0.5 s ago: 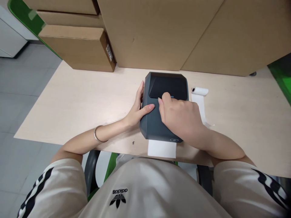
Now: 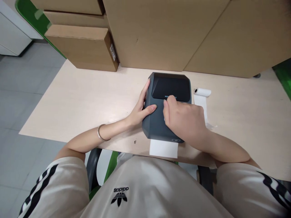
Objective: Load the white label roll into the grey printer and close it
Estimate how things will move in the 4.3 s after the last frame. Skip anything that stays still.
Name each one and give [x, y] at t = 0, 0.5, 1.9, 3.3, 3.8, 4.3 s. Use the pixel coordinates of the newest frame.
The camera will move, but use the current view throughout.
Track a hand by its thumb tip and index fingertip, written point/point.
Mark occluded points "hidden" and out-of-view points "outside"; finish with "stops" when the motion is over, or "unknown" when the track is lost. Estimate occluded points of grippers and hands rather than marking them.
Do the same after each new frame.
grey label printer lid: [167, 105] [167, 105] [196, 44] [183, 42] stops
white label roll: hidden hidden [166, 98] [166, 97] [205, 91] [188, 92]
left hand: [155, 108]/[151, 78] [151, 103]/[150, 80] [153, 105]/[149, 85] [149, 103]/[149, 86] [157, 106]/[149, 84] [159, 107]/[150, 83]
right hand: [167, 103]/[169, 110] [170, 123]/[174, 117] [212, 55]/[238, 13] [166, 106]/[160, 89] [199, 101]/[202, 83] [181, 101]/[178, 87]

